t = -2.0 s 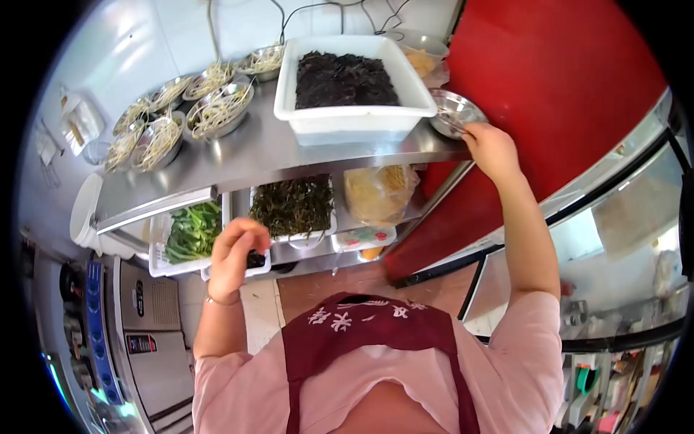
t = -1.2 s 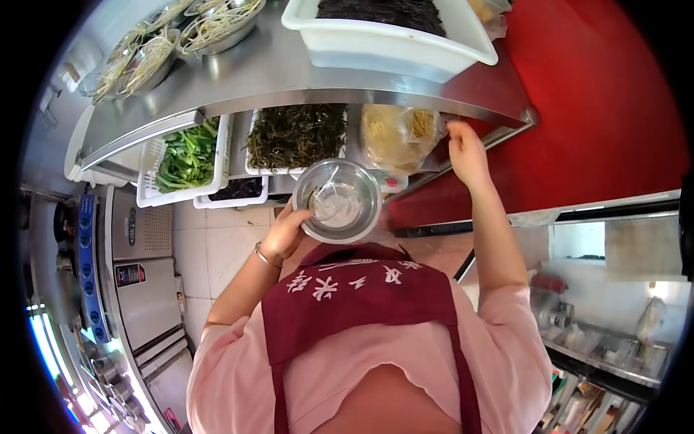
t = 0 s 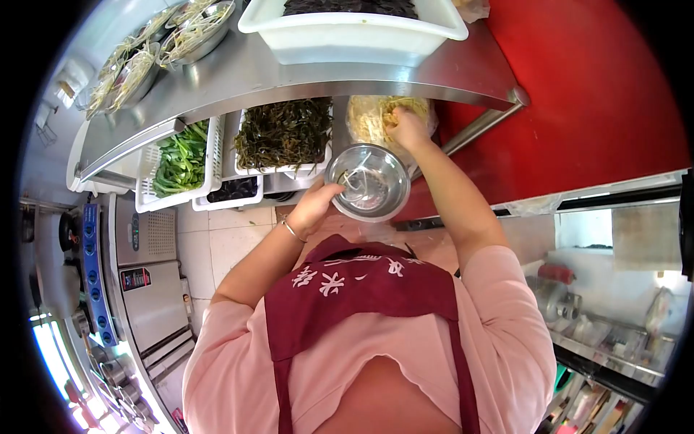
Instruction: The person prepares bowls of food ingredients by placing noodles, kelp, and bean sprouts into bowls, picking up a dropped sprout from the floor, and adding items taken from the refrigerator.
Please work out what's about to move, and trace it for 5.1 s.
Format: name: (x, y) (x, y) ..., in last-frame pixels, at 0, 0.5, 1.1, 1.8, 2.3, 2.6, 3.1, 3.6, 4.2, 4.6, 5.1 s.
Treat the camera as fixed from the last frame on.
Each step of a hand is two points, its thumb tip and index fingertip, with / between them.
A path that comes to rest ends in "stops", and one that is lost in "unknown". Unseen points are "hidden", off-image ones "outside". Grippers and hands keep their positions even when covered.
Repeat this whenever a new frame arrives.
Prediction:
steel bowl: (368, 182) (379, 181) (400, 152) (381, 166) (390, 150) (384, 153) (311, 199) (264, 201) (279, 205) (294, 204) (296, 202)
handful of yellow noodles: hidden (397, 112) (400, 147) (380, 169) (386, 158) (378, 157) (310, 204) (264, 206) (280, 210) (294, 212) (297, 207)
handful of yellow noodles: hidden hidden hidden (396, 113) (403, 134) (372, 147) (309, 201) (263, 204) (279, 208) (292, 210) (296, 205)
bunch of kelp strips: hidden hidden hidden hidden hidden hidden hidden hidden hidden (284, 199) (297, 203)
left hand: (341, 184)/(345, 174) (354, 180)/(357, 174) (384, 153)/(382, 143) (361, 168)/(359, 154) (373, 150)/(370, 141) (365, 156)/(362, 139) (286, 208)/(288, 189) (242, 213)/(245, 196) (258, 211)/(262, 200) (267, 205)/(280, 200) (268, 203)/(283, 196)
right hand: (386, 123)/(395, 112) (401, 106)/(402, 102) (393, 139)/(394, 131) (393, 110)/(400, 106) (403, 110)/(403, 109) (381, 149)/(378, 140) (312, 116)/(314, 100) (295, 96)/(298, 82) (288, 75)/(287, 77) (294, 191)/(282, 184) (292, 126)/(293, 119)

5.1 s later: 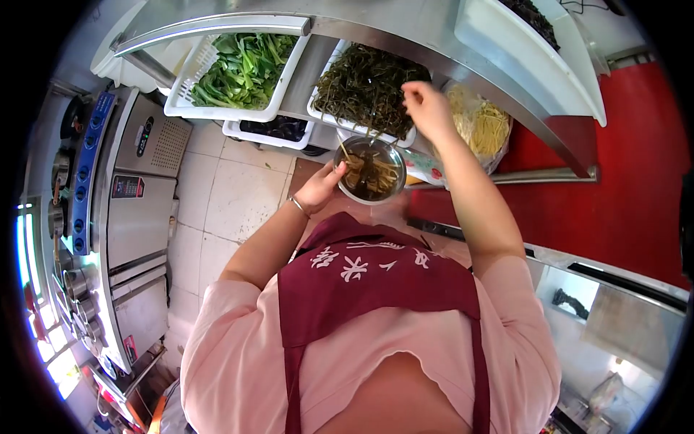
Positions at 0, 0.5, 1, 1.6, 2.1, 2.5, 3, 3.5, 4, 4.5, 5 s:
steel bowl: (370, 169) (368, 170) (372, 169) (379, 180) (379, 173) (373, 177) (372, 173) (373, 180) (374, 185) (382, 172) (405, 169)
bunch of kelp strips: (371, 171) (367, 171) (370, 172) (376, 186) (372, 172) (368, 179) (371, 172) (372, 182) (373, 190) (379, 179) (405, 172)
bunch of kelp strips: hidden (409, 77) (393, 99) (379, 179) (375, 175) (371, 177) (371, 172) (372, 179) (374, 187) (379, 177) (406, 169)
left hand: (342, 159)/(354, 157) (342, 159)/(352, 155) (346, 159)/(355, 157) (352, 167)/(364, 166) (350, 161)/(364, 161) (346, 165)/(359, 163) (343, 163)/(355, 159) (344, 167)/(356, 165) (343, 171)/(356, 167) (350, 160)/(361, 155) (370, 151)/(381, 145)
right hand: (404, 94)/(404, 88) (406, 63)/(410, 65) (408, 94)/(408, 90) (393, 167)/(389, 157) (387, 215)/(380, 200) (382, 183)/(383, 175) (382, 212)/(381, 207) (392, 165)/(387, 156) (403, 170)/(396, 164) (412, 161)/(401, 148) (597, 46)/(591, 28)

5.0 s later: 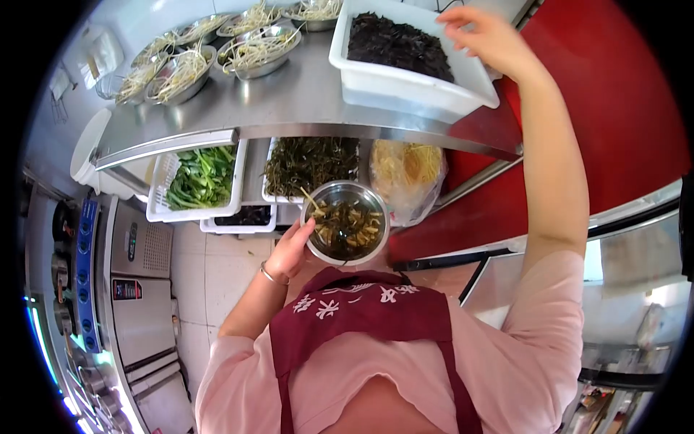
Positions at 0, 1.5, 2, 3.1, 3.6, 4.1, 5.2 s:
steel bowl: (345, 222) (451, 211) (462, 204) (440, 217) (466, 259) (509, 275) (534, 223)
bunch of kelp strips: (346, 225) (447, 218) (454, 212) hidden hidden hidden hidden
bunch of kelp strips: (346, 222) (447, 216) (455, 210) hidden hidden hidden hidden
pinch of dark fungus strips: hidden (476, 200) (474, 217) (440, 217) (468, 258) (510, 274) hidden
left hand: (311, 218)/(322, 210) (420, 186)/(431, 191) (441, 191)/(443, 187) (417, 200)/(421, 202) (455, 250)/(457, 244) (504, 267)/(499, 255) (532, 217)/(525, 212)
right hand: (449, 41)/(442, 27) (484, 192)/(481, 181) (483, 220)/(476, 210) (488, 201)/(485, 194) (549, 234)/(548, 229) (529, 191)/(532, 184) (538, 223)/(538, 211)

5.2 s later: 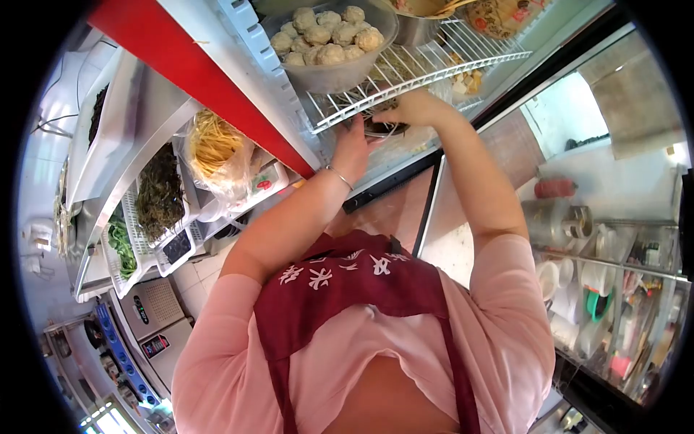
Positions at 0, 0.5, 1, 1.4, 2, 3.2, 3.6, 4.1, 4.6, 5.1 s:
steel bowl: (378, 112) (369, 119) (375, 112) (371, 111) (376, 111) (385, 118) (382, 121) (383, 145) (370, 198) (290, 240)
handful of bean sprouts: (376, 112) (370, 120) (376, 118) (370, 113) (376, 115) (385, 119) (377, 124) (380, 141) (369, 193) (288, 236)
left hand: (357, 109)/(357, 106) (347, 125)/(348, 121) (353, 117)/(353, 113) (350, 113)/(348, 111) (351, 111)/(353, 108) (352, 112)/(362, 111) (351, 115)/(360, 111) (349, 139)/(359, 134) (333, 185)/(345, 176) (252, 237)/(267, 220)
right hand: (379, 110)/(376, 91) (376, 72)/(377, 66) unknown

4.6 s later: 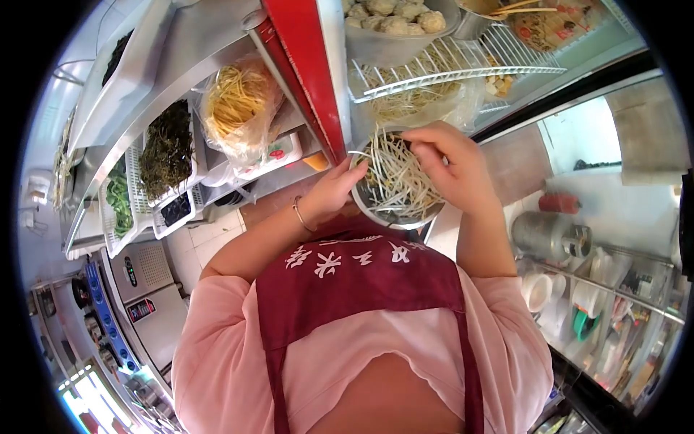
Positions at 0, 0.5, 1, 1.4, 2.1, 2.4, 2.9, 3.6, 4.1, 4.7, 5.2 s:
steel bowl: (398, 179) (310, 210) (154, 249) (93, 276) (34, 202) (36, 182) (55, 156) hidden hidden hidden hidden
steel bowl of bean sprouts: hidden hidden (63, 185) (63, 185) (58, 189) (57, 183) (45, 216) hidden hidden hidden hidden
handful of bean sprouts: (398, 174) (309, 205) (152, 246) (91, 274) hidden hidden (53, 156) hidden hidden hidden hidden
glass refrigerator door: (575, 228) (575, 228) (575, 228) (575, 228) (575, 228) (575, 228) (575, 228) (575, 228) (522, 236) (479, 245) (189, 295)
left hand: (364, 159)/(374, 153) (269, 202)/(287, 186) (135, 257)/(143, 238) (86, 282)/(91, 266) (48, 216)/(58, 202) (45, 206)/(52, 195) (48, 231)/(48, 221) (153, 253)/(157, 249) (221, 187)/(219, 181) (215, 173)/(209, 169) (196, 239)/(196, 239)
right hand: (417, 147)/(411, 132) (313, 189)/(288, 174) (128, 231)/(117, 232) (94, 264)/(86, 266) (40, 199)/(36, 194) (40, 178)/(38, 171) (58, 153)/(56, 147) (264, 222)/(272, 215) (286, 249)/(295, 243) (321, 268)/(327, 264) (251, 231)/(257, 223)

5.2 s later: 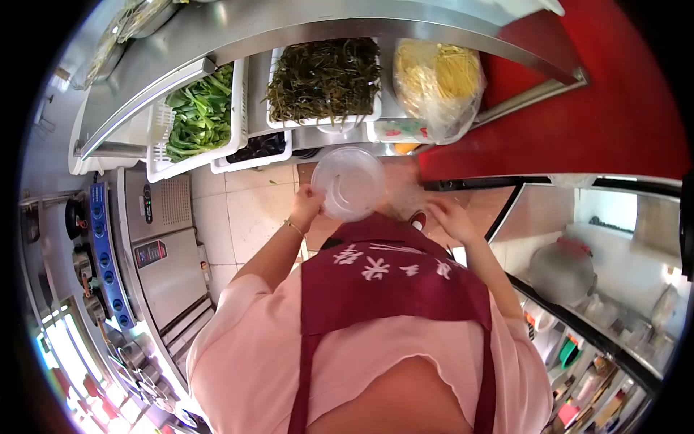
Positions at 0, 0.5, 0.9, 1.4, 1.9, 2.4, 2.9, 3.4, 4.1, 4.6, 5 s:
clear plastic bowl: (348, 183) (384, 180) (405, 173) (404, 173) (409, 169) (439, 130) (450, 116) (446, 119) (435, 122) (442, 139) (437, 151)
handful of yellow noodles: hidden hidden hidden hidden hidden (455, 65) (476, 76) (441, 126) (428, 131) (434, 145) (423, 157)
small bunch of yellow noodles: hidden hidden hidden hidden hidden hidden hidden (456, 68) (459, 67) (448, 135) (425, 150)
left hand: (322, 190)/(318, 190) (351, 184)/(355, 165) (376, 176)/(372, 161) (375, 181)/(369, 165) (375, 173)/(373, 161) (414, 127)/(408, 127) (427, 105)/(423, 112) (421, 106)/(420, 110) (407, 116)/(408, 118) (411, 135)/(407, 121) (407, 147)/(405, 130)
right hand: (431, 207)/(431, 199) (432, 158)/(425, 155) (462, 67)/(463, 46) (452, 30)/(465, 16) (457, 19)/(461, 15) (462, 43)/(461, 49) (489, 61)/(484, 58) (469, 67)/(462, 55) (465, 57)/(464, 48) (461, 127)/(456, 101) (444, 151)/(433, 137)

